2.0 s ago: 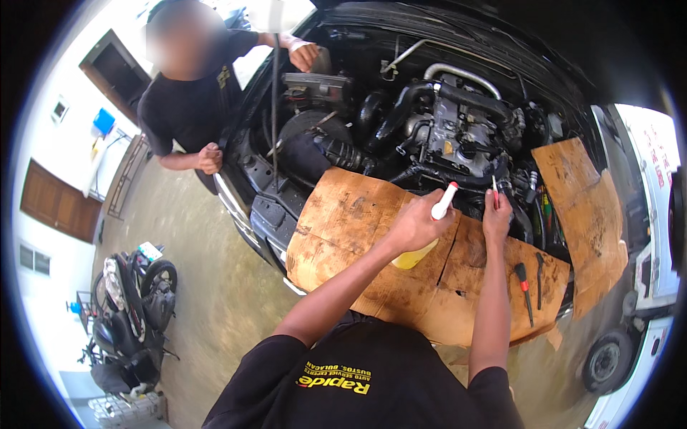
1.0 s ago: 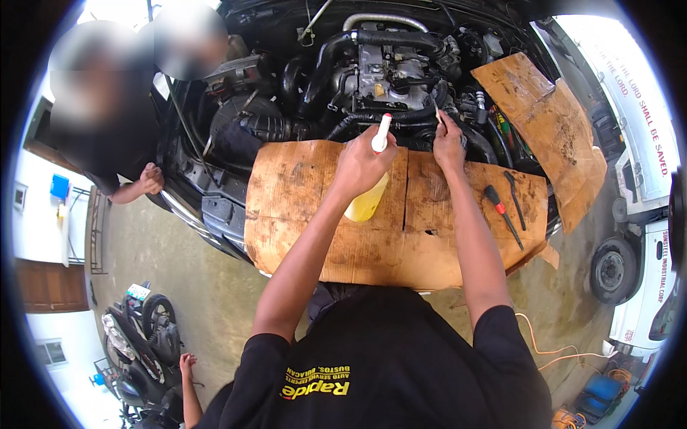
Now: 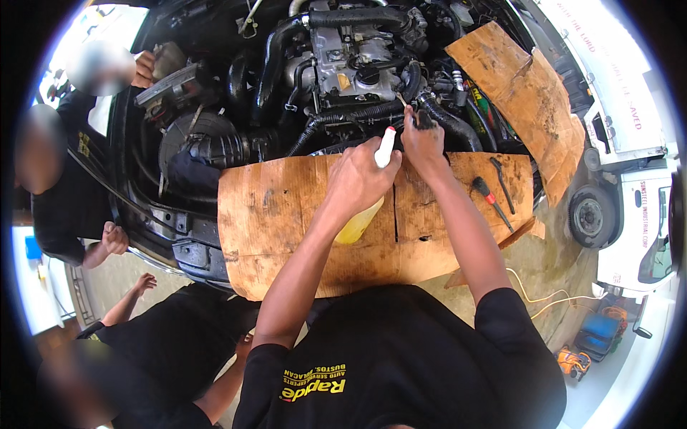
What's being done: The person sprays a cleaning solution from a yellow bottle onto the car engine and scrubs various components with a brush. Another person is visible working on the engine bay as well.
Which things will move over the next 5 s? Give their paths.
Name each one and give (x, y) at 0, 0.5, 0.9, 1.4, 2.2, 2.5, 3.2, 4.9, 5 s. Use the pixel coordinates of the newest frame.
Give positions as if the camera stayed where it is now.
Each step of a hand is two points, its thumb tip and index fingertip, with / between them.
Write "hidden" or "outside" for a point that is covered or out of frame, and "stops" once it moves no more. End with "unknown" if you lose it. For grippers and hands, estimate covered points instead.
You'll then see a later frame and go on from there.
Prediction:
yellow spray bottle with white and red trigger head: (365, 204) (364, 176) (366, 175) (362, 177) (363, 179) (363, 180) (360, 180) (376, 181) (376, 182)
red and white toothbrush: (407, 107) (403, 102) (407, 108) (418, 89) (410, 81) (410, 82) (394, 94) (403, 90) (407, 88)
left hand: (397, 154)/(382, 156) (404, 120)/(395, 129) (406, 115)/(393, 125) (402, 118)/(391, 130) (399, 120)/(386, 129) (400, 122)/(384, 130) (393, 129)/(380, 136) (406, 139)/(391, 142) (406, 141)/(392, 143)
right hand: (406, 113)/(407, 105) (402, 120)/(406, 106) (401, 120)/(405, 111) (430, 88)/(425, 82) (412, 84)/(405, 84) (421, 81)/(413, 75) (404, 87)/(402, 80) (408, 76)/(407, 77) (408, 76)/(407, 77)

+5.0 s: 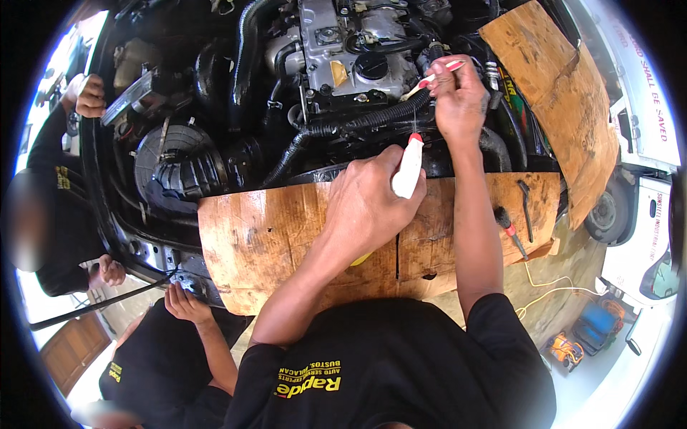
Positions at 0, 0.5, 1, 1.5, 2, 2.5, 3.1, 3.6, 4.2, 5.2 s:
yellow spray bottle with white and red trigger head: (377, 218) (375, 214) (381, 228) (359, 244) stops
red and white toothbrush: (426, 82) (421, 79) (432, 69) (430, 69) (427, 110) (420, 96) (424, 103) (417, 86) (424, 98) (422, 102)
black corrugated hose: (399, 110) (399, 110) (399, 110) (399, 110) (399, 110) (412, 100) stops
left hand: (419, 176)/(400, 174) (415, 173)/(398, 171) (440, 209)/(424, 185) (392, 300)/(407, 212) (340, 166)/(383, 128) (391, 124)/(405, 103) stops
right hand: (429, 65)/(427, 66) (423, 61)/(422, 62) (444, 40)/(446, 47) (443, 43)/(441, 49) (445, 112)/(445, 109) (427, 127)/(421, 96) (432, 122)/(427, 105) (422, 119)/(421, 91) (429, 125)/(422, 99) (429, 124)/(424, 102)

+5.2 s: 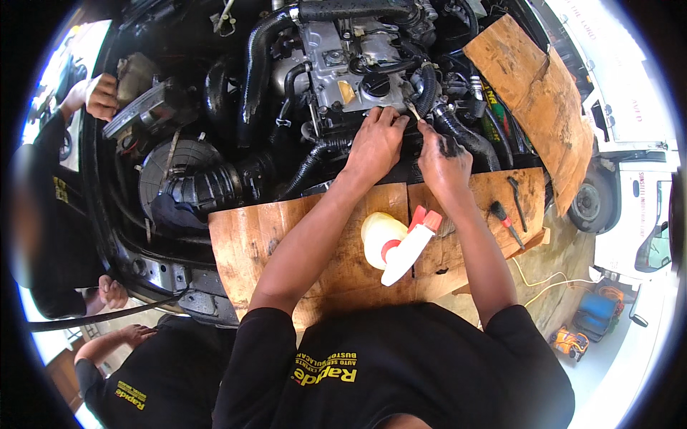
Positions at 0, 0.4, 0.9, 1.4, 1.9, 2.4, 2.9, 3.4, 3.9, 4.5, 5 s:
red and white toothbrush: (419, 118) (417, 113) (413, 102) (415, 121) (412, 106) (427, 117) (429, 108) (452, 143) (416, 122) (404, 126) (409, 121)
black corrugated hose: (412, 115) (412, 114) (412, 115) (412, 115) (410, 114) (407, 115) (411, 120) (412, 112) (405, 103) (395, 99) (401, 97)
left hand: (392, 138)/(403, 117) (394, 133)/(404, 117) (396, 134)/(403, 117) (395, 130)/(401, 115) (393, 135)/(395, 113) (393, 135)/(392, 115) (394, 139)/(397, 119) (389, 125)/(393, 109) (384, 115)/(395, 95) (383, 108)/(384, 85) (389, 105)/(387, 83)
right hand: (426, 137)/(421, 118) (423, 135)/(419, 114) (419, 127)/(415, 109) (413, 142)/(415, 119) (421, 129)/(421, 116) (433, 129)/(436, 119) (432, 115)/(432, 108) (457, 144)/(455, 137) (417, 130)/(418, 121) (399, 135)/(404, 127) (394, 129)/(403, 122)

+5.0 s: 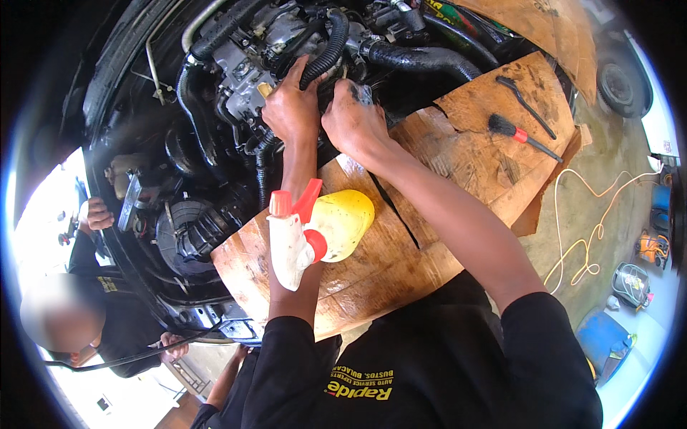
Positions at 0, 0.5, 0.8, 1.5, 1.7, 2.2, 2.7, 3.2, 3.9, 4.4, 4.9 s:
red and white toothbrush: (345, 79) (351, 70) (356, 68) (347, 70) (344, 71) (338, 73) (346, 66) (355, 59) (345, 62) (337, 69) (335, 71)
black corrugated hose: (323, 62) (328, 61) (334, 59) (326, 61) (324, 62) (320, 62) (321, 63) (323, 61) (313, 69) (312, 70) (307, 73)
left hand: (318, 77)/(301, 59) (323, 79)/(307, 60) (328, 77)/(311, 59) (320, 76)/(304, 62) (318, 77)/(303, 62) (320, 75)/(298, 63) (315, 76)/(300, 61) (319, 74)/(302, 60) (301, 82)/(292, 61) stops
right hand: (332, 98)/(341, 84) (345, 86)/(355, 79) (349, 81)/(358, 75) (334, 92)/(343, 84) (330, 103)/(340, 85) (326, 113)/(332, 87) (329, 114)/(330, 80) (371, 53)/(369, 52) (359, 42)/(362, 40) (354, 49)/(356, 48) (353, 56)/(354, 52)

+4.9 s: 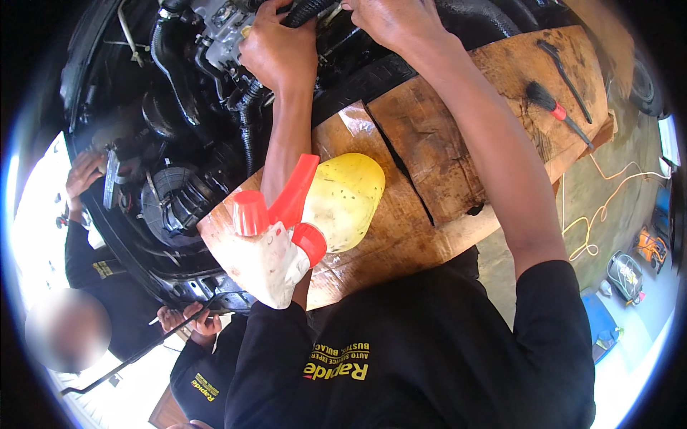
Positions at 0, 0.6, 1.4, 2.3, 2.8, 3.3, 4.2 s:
red and white toothbrush: (341, 8) (355, 4) (345, 9) (343, 5) (342, 8) (349, 6) (339, 3)

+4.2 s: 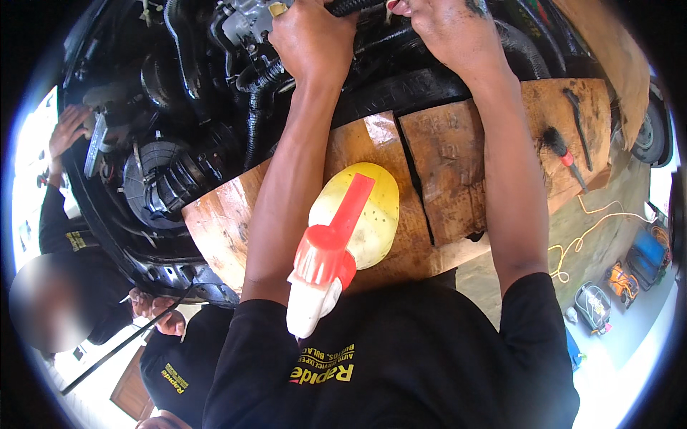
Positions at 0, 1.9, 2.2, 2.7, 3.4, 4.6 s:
red and white toothbrush: (392, 5) hidden (400, 3) outside outside hidden
black corrugated hose: (346, 5) (354, 6) (344, 1) outside outside outside
left hand: (342, 12)/outside (355, 8)/outside (352, 7)/outside stops

